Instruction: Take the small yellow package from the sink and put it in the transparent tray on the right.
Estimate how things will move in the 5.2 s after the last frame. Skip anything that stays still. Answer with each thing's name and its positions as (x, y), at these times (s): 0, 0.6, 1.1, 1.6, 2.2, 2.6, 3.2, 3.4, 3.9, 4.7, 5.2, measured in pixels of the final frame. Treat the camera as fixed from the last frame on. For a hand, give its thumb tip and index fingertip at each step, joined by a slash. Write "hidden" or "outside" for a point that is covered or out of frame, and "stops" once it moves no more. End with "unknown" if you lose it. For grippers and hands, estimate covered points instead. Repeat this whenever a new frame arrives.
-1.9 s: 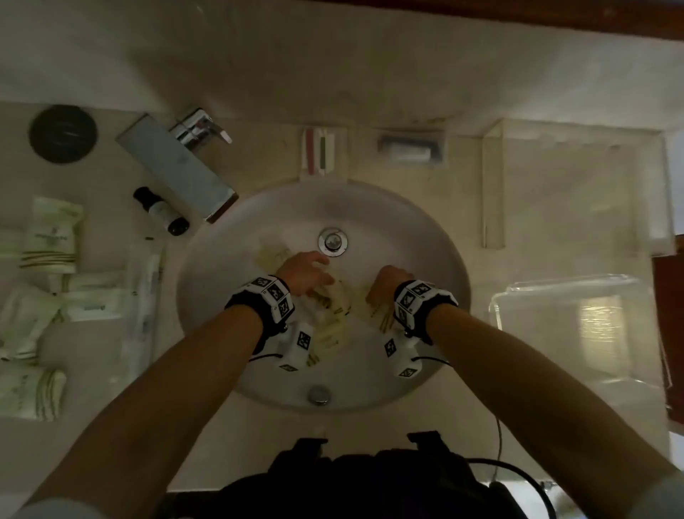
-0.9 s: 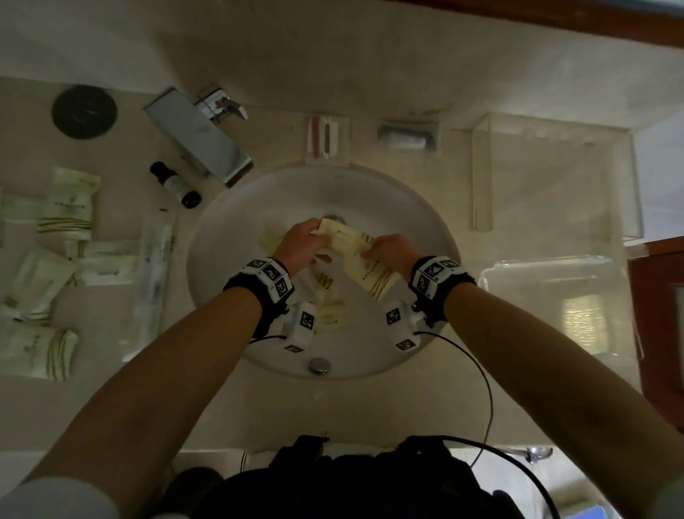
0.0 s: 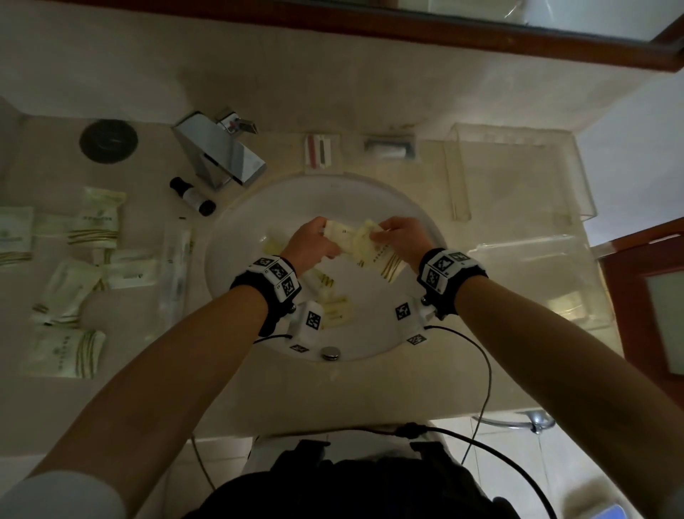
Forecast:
small yellow striped package: (344, 235) (364, 235) (416, 238) (461, 246) (455, 239) (453, 234) (450, 226) (455, 228) (458, 232) (494, 239) (513, 245)
small yellow striped package: (381, 257) (404, 268) (516, 288) (607, 297) (582, 297) (566, 282) (568, 280) (567, 280) (575, 287) (647, 320) (647, 320)
left hand: (340, 248)/(338, 235) (363, 252)/(359, 242) (415, 259)/(412, 239) (463, 246)/(455, 244) (457, 235)/(447, 234) (454, 229)/(445, 230) (452, 221)/(440, 218) (456, 223)/(447, 222) (460, 226)/(451, 225) (499, 245)/(491, 237) (508, 269)/(502, 244)
right hand: (370, 235)/(375, 236) (390, 249)/(393, 244) (456, 250)/(457, 243) (521, 259)/(511, 242) (503, 271)/(513, 269) (493, 258)/(503, 264) (493, 261)/(509, 263) (501, 257)/(514, 258) (497, 277)/(492, 255) (516, 251)/(514, 249) (536, 254)/(543, 255)

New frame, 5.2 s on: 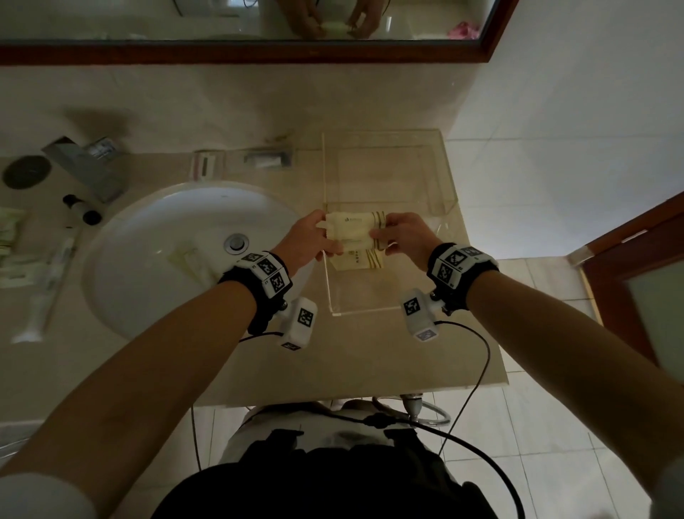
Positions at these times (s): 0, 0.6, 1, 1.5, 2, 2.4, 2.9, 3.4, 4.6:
small yellow striped package: (355, 229) (366, 251) (360, 253) (357, 252) (354, 249) (353, 248) (348, 250) stops
small yellow striped package: (356, 259) (356, 259) (366, 287) (356, 278) stops
left hand: (341, 249)/(338, 228) (352, 253)/(351, 245) (356, 278)/(364, 261) (342, 278)/(362, 256) (351, 278)/(359, 250) (350, 281)/(355, 247) (333, 249)/(330, 216) (245, 227)/(236, 199) (160, 232)/(151, 215)
right hand: (372, 235)/(375, 234) (386, 257)/(388, 262) (375, 279)/(386, 282) (376, 286)/(376, 244) (371, 271)/(369, 241) (368, 279)/(366, 241) (353, 253)/(357, 212) (279, 240)/(291, 200) (201, 288)/(221, 285)

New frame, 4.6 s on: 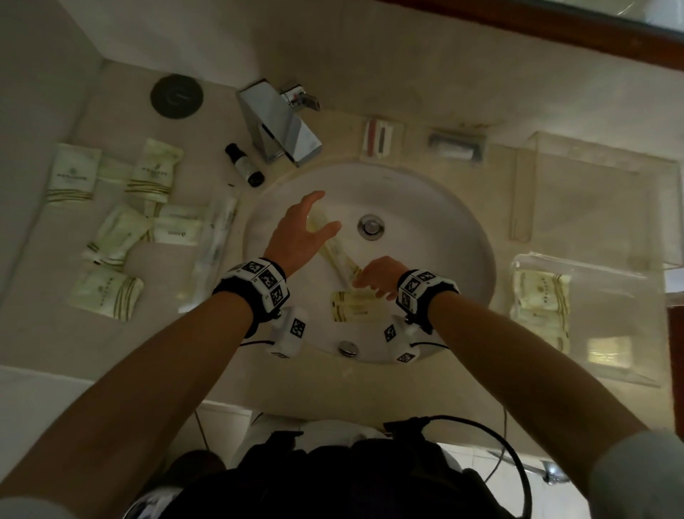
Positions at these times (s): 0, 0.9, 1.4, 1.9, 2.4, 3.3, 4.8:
long yellow striped package: (332, 251) (332, 251) (341, 259) (344, 260) (345, 236) (344, 239) (466, 252)
flat yellow sachet: (354, 305) (354, 305) (354, 305) (354, 305) (356, 307) (377, 281) (521, 307)
long clear-wrapped toiletry: (342, 253) (358, 241) (356, 232) (368, 243) stops
left hand: (339, 222)/(324, 194) (353, 247)/(338, 216) (335, 263)/(347, 246) (333, 250)/(327, 255) (340, 235)/(336, 233) (341, 249)/(335, 239) (464, 257)/(453, 262)
right hand: (353, 285)/(365, 281) (384, 259)/(389, 267) (388, 251)/(392, 252) (370, 279)/(373, 274) (362, 321)/(369, 296) (380, 280)/(382, 275) (494, 273)/(489, 270)

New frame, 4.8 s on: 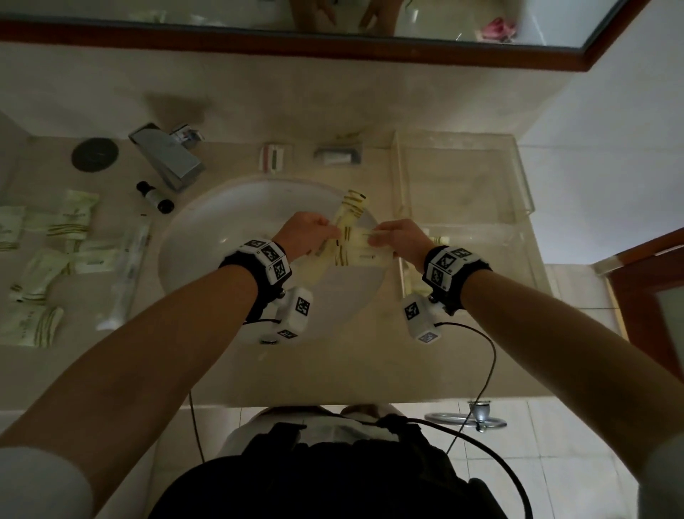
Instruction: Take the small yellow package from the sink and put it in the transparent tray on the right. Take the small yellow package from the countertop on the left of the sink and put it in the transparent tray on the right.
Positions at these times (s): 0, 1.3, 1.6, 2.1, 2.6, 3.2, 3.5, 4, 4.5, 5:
long yellow striped package: (340, 226) (433, 245) (439, 245) (438, 245) (451, 275) (450, 295) (449, 296) (443, 296) stops
flat yellow sachet: (362, 248) (534, 291) (546, 297) (546, 297) (546, 297) (546, 297) hidden hidden hidden hidden
left hand: (341, 231)/(332, 237) (437, 244)/(433, 240) (445, 242)/(441, 238) (442, 243)/(441, 239) (456, 269)/(459, 261) (447, 287)/(457, 283) (440, 285)/(452, 288) (456, 258)/(448, 245) (399, 219)/(385, 197) (271, 209)/(256, 189)
right hand: (369, 240)/(366, 239) (506, 268)/(491, 257) (503, 276)/(488, 267) (496, 279)/(496, 270) (484, 258)/(478, 255) (483, 285)/(478, 284) (482, 291)/(478, 291) (472, 271)/(474, 242) (423, 233)/(429, 194) (309, 223)/(313, 179)

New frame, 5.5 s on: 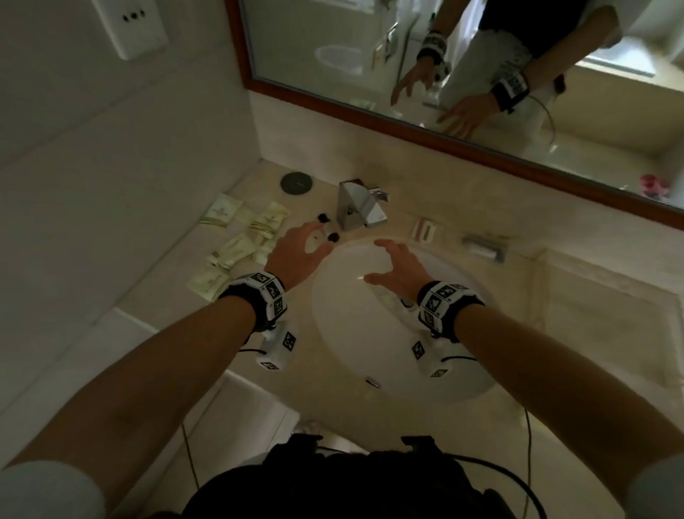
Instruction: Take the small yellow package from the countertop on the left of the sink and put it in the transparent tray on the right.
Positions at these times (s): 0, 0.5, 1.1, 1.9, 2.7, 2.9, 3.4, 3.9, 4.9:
pale yellow striped pouch: (232, 251) hidden hidden (233, 251) (239, 235) (251, 234) (299, 247) (368, 277) (545, 336)
pale yellow sachet: (264, 253) (264, 253) (264, 253) (269, 252) (273, 232) (285, 236) (331, 257) (397, 288) (590, 355)
left hand: (332, 243)/(323, 227) (269, 230)/(262, 217) (235, 244)/(236, 228) (240, 250)/(231, 238) (239, 225)/(235, 219) (254, 226)/(241, 231) (307, 242)/(288, 241) (373, 272)/(357, 268) (548, 329)/(529, 329)
right hand: (363, 277)/(375, 243) (308, 254)/(321, 224) (272, 252)/(284, 228) (268, 256)/(282, 241) (273, 228)/(276, 224) (281, 228)/(288, 224) (330, 246)/(336, 247) (406, 276)/(406, 277) (611, 346)/(599, 340)

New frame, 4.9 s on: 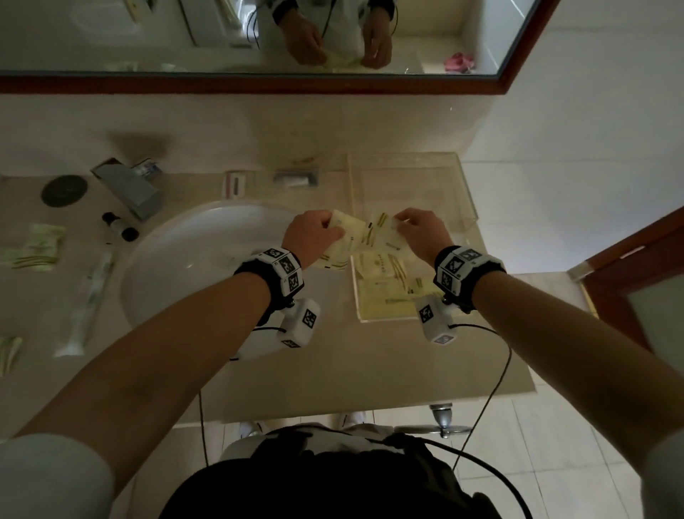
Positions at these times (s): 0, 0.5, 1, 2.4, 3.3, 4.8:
pale yellow striped pouch: (341, 239) (376, 244) (378, 248) (393, 236) (390, 256) (386, 265)
pale yellow sachet: (388, 237) (426, 253) (429, 258) hidden hidden (433, 252)
left hand: (343, 231)/(331, 238) (377, 238)/(368, 242) (380, 240)/(374, 242) (395, 233)/(389, 234) (382, 254)/(387, 236) (377, 284)/(380, 266)
right hand: (398, 221)/(393, 220) (436, 241)/(422, 241) (433, 256)/(427, 238) (404, 247)/(408, 247) (404, 255)/(400, 259) (393, 284)/(397, 264)

